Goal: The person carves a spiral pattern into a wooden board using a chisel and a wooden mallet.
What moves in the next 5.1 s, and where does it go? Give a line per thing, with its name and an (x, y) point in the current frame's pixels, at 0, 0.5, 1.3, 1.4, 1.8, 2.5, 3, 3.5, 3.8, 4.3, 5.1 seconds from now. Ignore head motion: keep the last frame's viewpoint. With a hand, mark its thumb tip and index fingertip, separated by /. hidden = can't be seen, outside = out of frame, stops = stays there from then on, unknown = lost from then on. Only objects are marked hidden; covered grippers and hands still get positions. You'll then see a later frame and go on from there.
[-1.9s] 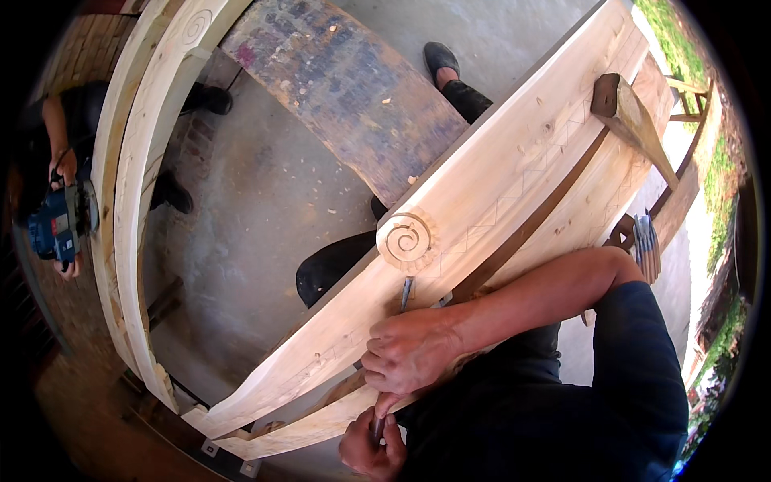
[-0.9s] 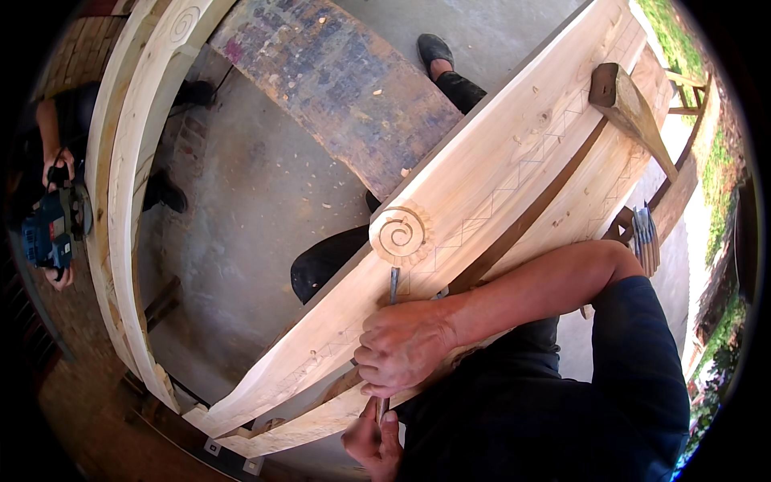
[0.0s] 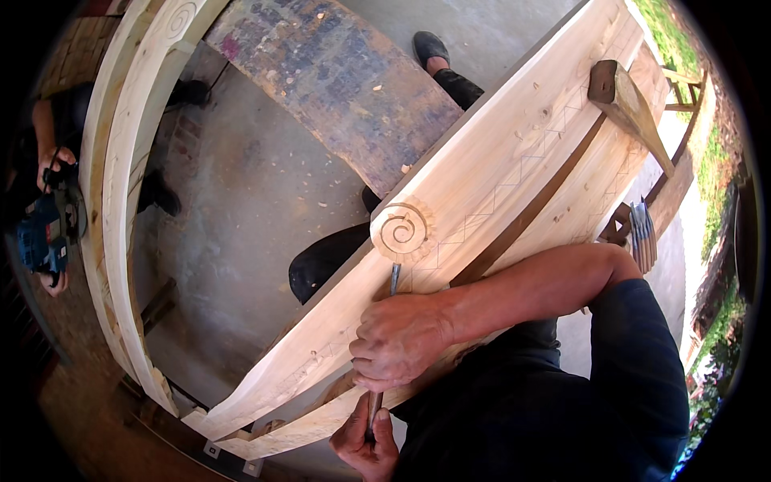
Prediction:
metal chisel with wooden handle: (384, 345) (382, 341) (409, 362) (405, 360) (392, 346) (404, 338) (412, 334) (416, 336) (415, 333) (417, 338) (395, 346)
left hand: (382, 409)/(369, 388) (379, 406)/(366, 382) (400, 415)/(391, 398) (406, 415)/(399, 399) (399, 408)/(387, 388) (416, 409)/(421, 388) (430, 401)/(429, 382) (435, 402)/(432, 385) (430, 403)/(428, 384) (426, 401)/(424, 384) (402, 410)/(407, 397)
right hand: (364, 380)/(386, 359) (359, 375)/(384, 355) (383, 396)/(406, 373) (385, 397)/(411, 375) (375, 389)/(395, 363) (383, 384)/(406, 359) (395, 375)/(416, 353) (399, 381)/(422, 357) (398, 376)/(420, 355) (400, 386)/(420, 358) (385, 397)/(397, 363)

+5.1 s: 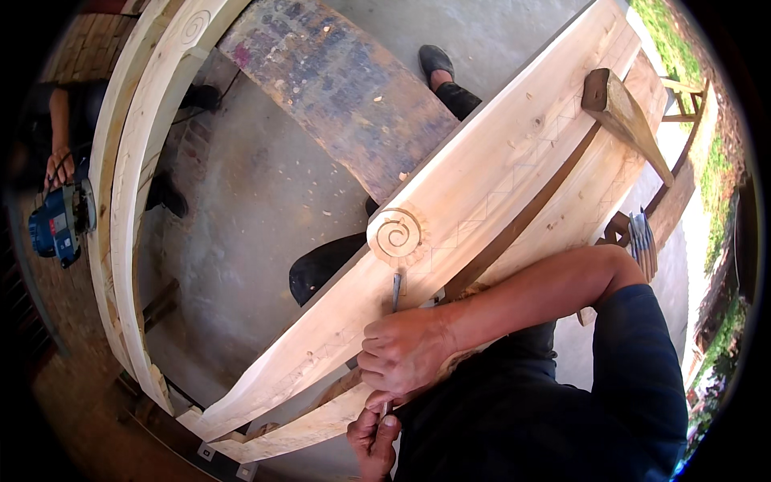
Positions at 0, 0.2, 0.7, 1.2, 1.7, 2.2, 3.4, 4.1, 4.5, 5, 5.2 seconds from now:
metal chisel with wooden handle: (390, 349) (403, 348) (408, 343) (408, 343) (409, 343) (410, 335) (408, 343) (407, 341) (407, 334) (412, 342) (411, 342)
left hand: (394, 413)/(400, 401) (413, 412)/(420, 403) (411, 407)/(427, 396) (412, 405)/(428, 396) (412, 402)/(430, 393) (413, 397)/(430, 388) (411, 407)/(426, 398) (408, 404)/(421, 393) (409, 402)/(422, 390) (411, 408)/(430, 400) (411, 407)/(431, 399)
right hand: (378, 400)/(392, 366) (382, 399)/(401, 369) (386, 388)/(405, 365) (386, 388)/(406, 364) (386, 383)/(407, 362) (382, 378)/(406, 356) (380, 385)/(406, 365) (380, 381)/(403, 361) (379, 376)/(405, 357) (386, 391)/(412, 369) (387, 389)/(410, 367)

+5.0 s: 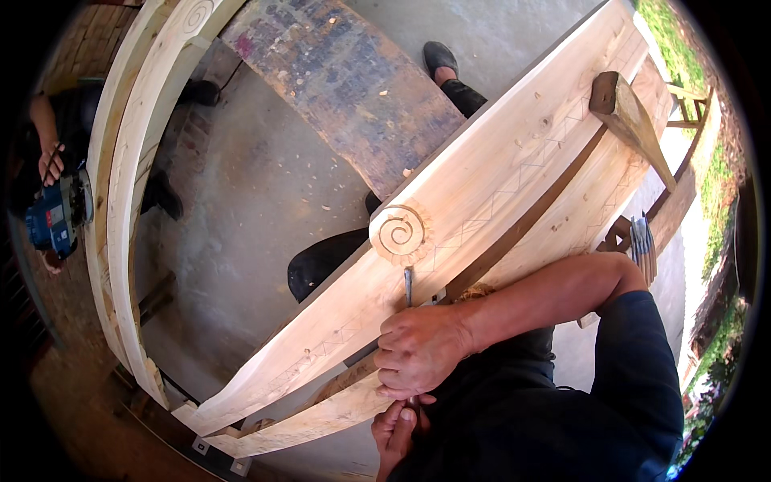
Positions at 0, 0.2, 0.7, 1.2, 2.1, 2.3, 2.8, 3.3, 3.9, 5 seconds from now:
metal chisel with wooden handle: (411, 341) (410, 341) (410, 341) (410, 338) (399, 339) (398, 340) (396, 341) (387, 340) (395, 345) (359, 335)
left hand: (409, 408)/(428, 400) (409, 407)/(429, 399) (409, 407)/(430, 399) (410, 403)/(430, 395) (399, 407)/(415, 395) (400, 406)/(415, 396) (396, 405)/(414, 397) (378, 404)/(393, 395) (374, 407)/(384, 391) (328, 402)/(334, 384)
right hand: (384, 391)/(411, 369) (385, 389)/(409, 366) (383, 386)/(405, 366) (381, 382)/(409, 361) (373, 385)/(397, 364) (372, 385)/(397, 363) (369, 386)/(396, 365) (358, 378)/(381, 361) (363, 383)/(387, 366) (349, 391)/(357, 357)

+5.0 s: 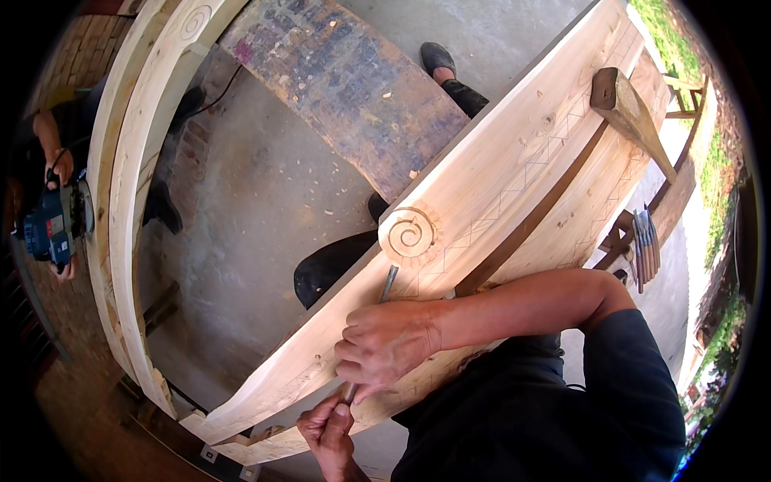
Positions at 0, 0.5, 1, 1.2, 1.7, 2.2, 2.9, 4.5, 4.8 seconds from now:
metal chisel with wooden handle: (369, 339) (359, 335) (349, 342) (349, 344) (351, 339) (351, 342) (351, 338) (352, 344) (345, 332)
left hand: (340, 407)/(345, 389) (316, 394)/(327, 383) (231, 433)/(279, 365) (219, 454)/(250, 380) (229, 460)/(261, 378) (238, 464)/(260, 376) (234, 446)/(268, 367) (297, 445)/(313, 369) (287, 419)/(306, 355)
right hand: (362, 396)/(368, 361) (344, 391)/(351, 352) (339, 387)/(350, 350) (338, 386)/(349, 349) (339, 385)/(349, 348) (340, 381)/(352, 345) (341, 378)/(355, 343) (345, 393)/(349, 352) (331, 378)/(342, 341)

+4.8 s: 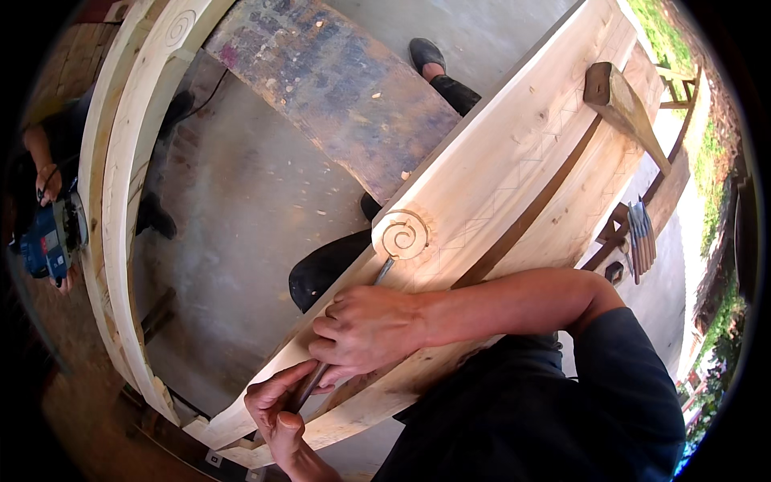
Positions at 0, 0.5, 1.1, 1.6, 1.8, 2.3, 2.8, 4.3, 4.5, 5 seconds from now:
metal chisel with wooden handle: (342, 335) (356, 354) (356, 351) (355, 354) (355, 355) (348, 348) (348, 342) (292, 359) (307, 348) (318, 340)
left hand: (289, 425)/(305, 359) (320, 456)/(327, 388) (321, 452)/(322, 382) (329, 456)/(324, 385) (333, 459)/(323, 386) (318, 441)/(313, 380) (316, 422)/(313, 370) (303, 410)/(307, 330) (320, 398)/(324, 325) (333, 394)/(327, 314)
right hand: (330, 381)/(340, 344) (353, 400)/(357, 363) (355, 398)/(357, 362) (356, 401)/(356, 365) (355, 401)/(356, 365) (346, 396)/(348, 358) (339, 389)/(348, 352) (300, 392)/(262, 365) (307, 378)/(270, 356) (314, 387)/(307, 359)

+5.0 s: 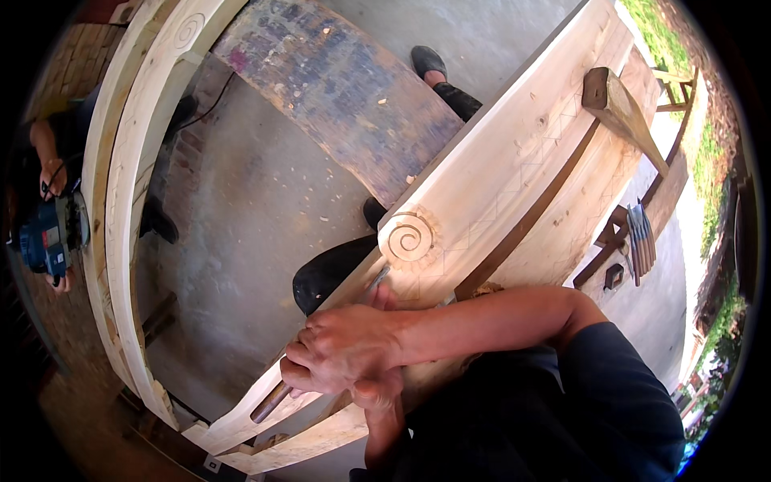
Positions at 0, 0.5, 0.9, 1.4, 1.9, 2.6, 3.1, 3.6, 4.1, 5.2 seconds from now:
metal chisel with wooden handle: (324, 342) (323, 340) (322, 339) (321, 334) (321, 326) (324, 343) (324, 341) (318, 332) (315, 324) (327, 342)
left hand: (339, 396)/(333, 317) (360, 390)/(352, 299) (367, 389)/(340, 316) (376, 374)/(337, 323) (368, 360)/(345, 284) (367, 390)/(349, 322) (370, 383)/(353, 295) (373, 385)/(320, 301) (365, 370)/(341, 281) (356, 362)/(336, 346)
right hand: (319, 390)/(313, 361) (325, 348)/(322, 328) (320, 367)/(315, 350) (305, 376)/(308, 351) (305, 379)/(311, 343) (315, 389)/(318, 357) (318, 386)/(317, 355) (312, 367)/(312, 339) (298, 370)/(309, 337) (316, 392)/(312, 360)

